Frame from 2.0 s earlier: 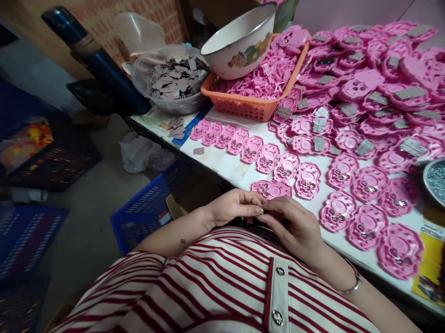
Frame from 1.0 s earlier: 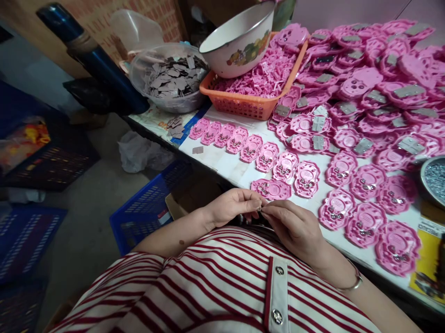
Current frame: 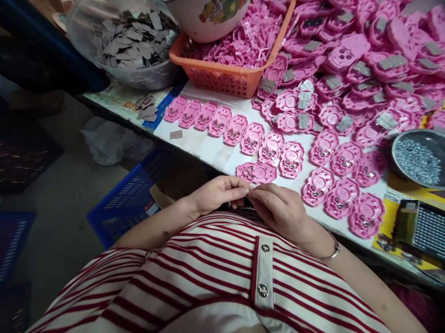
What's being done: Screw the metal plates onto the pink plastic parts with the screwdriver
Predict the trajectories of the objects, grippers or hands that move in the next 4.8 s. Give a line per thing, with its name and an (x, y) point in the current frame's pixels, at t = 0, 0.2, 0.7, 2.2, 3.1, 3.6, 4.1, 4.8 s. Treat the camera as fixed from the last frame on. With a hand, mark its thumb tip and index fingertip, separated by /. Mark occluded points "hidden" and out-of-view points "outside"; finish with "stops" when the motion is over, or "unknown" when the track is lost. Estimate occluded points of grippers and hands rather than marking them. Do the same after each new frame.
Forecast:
pink plastic toy shell: (257, 172) (257, 172) (257, 172) (249, 180) (251, 182) stops
small pink plastic pin: (249, 191) (252, 187) (263, 183) hidden hidden hidden hidden hidden
left hand: (255, 188)/(251, 194) (253, 187)/(249, 191) (247, 184)/(244, 151) (250, 192)/(238, 159) (250, 191)/(242, 163) (249, 190)/(242, 159) (250, 191)/(244, 161) (248, 189)/(245, 163)
right hand: (252, 199)/(249, 193) (253, 197)/(250, 191) (262, 190)/(261, 184) (253, 185)/(250, 183) (253, 185)/(254, 181) (256, 185)/(255, 177) (255, 183)/(253, 177) (253, 183)/(252, 178)

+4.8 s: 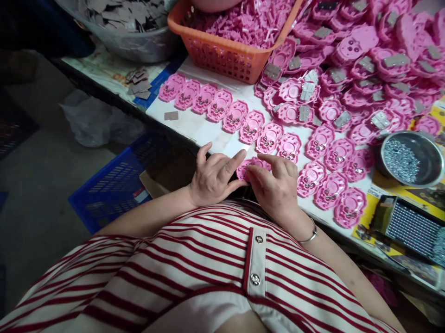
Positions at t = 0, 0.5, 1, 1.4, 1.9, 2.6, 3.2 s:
left hand: (245, 177)/(246, 148) (247, 180)/(246, 148) (246, 180)/(245, 147) (247, 180)/(240, 142) (243, 177)/(239, 158) (243, 177)/(241, 143) (244, 179)/(238, 140)
right hand: (250, 171)/(250, 166) (251, 172)/(247, 163) (249, 171)/(244, 162) (255, 172)/(253, 159) (254, 181)/(254, 172) (246, 169)/(244, 162) (246, 169)/(243, 163)

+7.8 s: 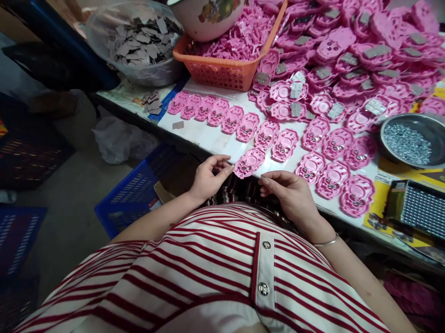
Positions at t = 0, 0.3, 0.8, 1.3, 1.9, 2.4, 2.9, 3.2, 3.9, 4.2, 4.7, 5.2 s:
small pink plastic pin: (258, 178) (258, 176) (258, 173) (257, 171) (256, 172) (256, 173) (248, 182) (248, 182) (248, 179) (248, 178) (256, 176) (263, 174)
left hand: (234, 166)/(230, 158) (237, 168)/(233, 160) (238, 170)/(235, 160) (236, 168)/(233, 161) (236, 169)/(234, 161) (239, 171)/(239, 171) (246, 180)/(246, 181) (245, 179)/(244, 183) (245, 179)/(248, 180) (244, 177)/(247, 178) (238, 167)/(240, 170) (238, 162)/(239, 162)
right hand: (260, 179)/(262, 178) (260, 177)/(262, 178) (258, 173)/(259, 176) (257, 173)/(256, 171) (258, 172)/(257, 169) (254, 174)/(261, 165) (247, 184)/(250, 168) (248, 185)/(249, 168) (250, 180)/(256, 166) (249, 178)/(254, 165) (247, 176)/(251, 166) (261, 172)/(264, 168)

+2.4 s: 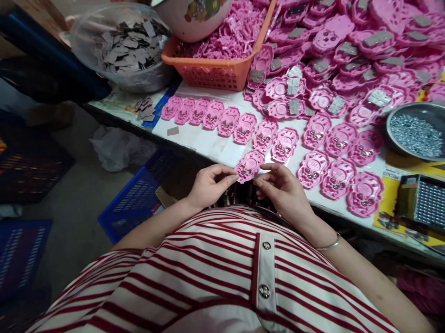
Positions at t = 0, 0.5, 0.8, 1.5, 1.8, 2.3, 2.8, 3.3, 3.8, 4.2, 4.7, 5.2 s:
small pink plastic pin: (256, 177) (248, 187) (248, 187) (248, 184) (247, 183) (255, 180) (264, 177) (258, 175) (257, 176) (258, 173) hidden hidden
left hand: (238, 176)/(238, 175) (245, 184)/(246, 185) (245, 184)/(244, 187) (244, 184)/(248, 185) (244, 182)/(247, 183) (236, 171)/(239, 175) (237, 166)/(237, 166) (239, 166)/(241, 165) stops
right hand: (254, 179)/(260, 168) (247, 190)/(249, 172) (248, 190)/(248, 172) (249, 187)/(255, 169) (248, 184)/(253, 168) (246, 182)/(250, 170) (261, 176)/(264, 171) (256, 177)/(256, 172) (258, 179)/(256, 173) (259, 177)/(256, 172) (245, 184)/(245, 171) (241, 184)/(245, 170)

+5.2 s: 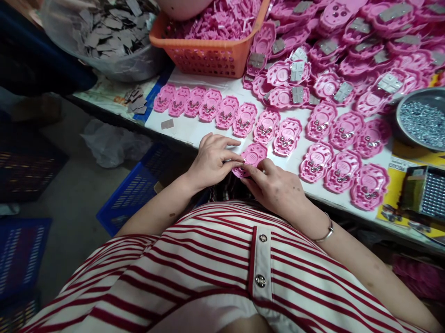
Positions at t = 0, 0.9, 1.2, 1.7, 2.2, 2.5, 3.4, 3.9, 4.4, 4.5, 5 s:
left hand: (242, 161)/(243, 160) (240, 161)/(240, 161) (244, 172)/(240, 154) (244, 178)/(239, 153) (246, 179)/(241, 149) (247, 180)/(241, 151) (245, 170)/(244, 152) (248, 169)/(245, 151) (249, 170)/(248, 151) stops
right hand: (242, 179)/(246, 165) (243, 179)/(244, 163) (243, 178)/(244, 164) (245, 176)/(247, 162) (251, 172)/(251, 161) (253, 167)/(253, 161) (250, 165)/(251, 164) stops

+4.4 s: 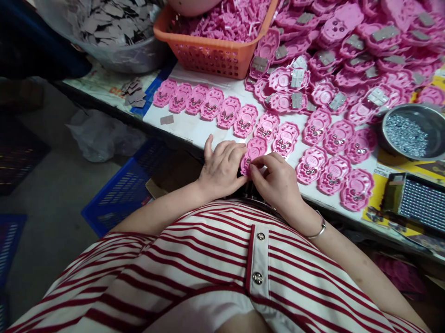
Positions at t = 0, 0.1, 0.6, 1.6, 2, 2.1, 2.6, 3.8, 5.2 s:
right hand: (253, 164)/(251, 165) (253, 164)/(251, 165) (253, 163)/(251, 166) (253, 166)/(253, 171) (260, 161)/(261, 167) (264, 161)/(264, 167) (258, 166)/(258, 165) (259, 161)/(260, 164) (258, 171)/(256, 165)

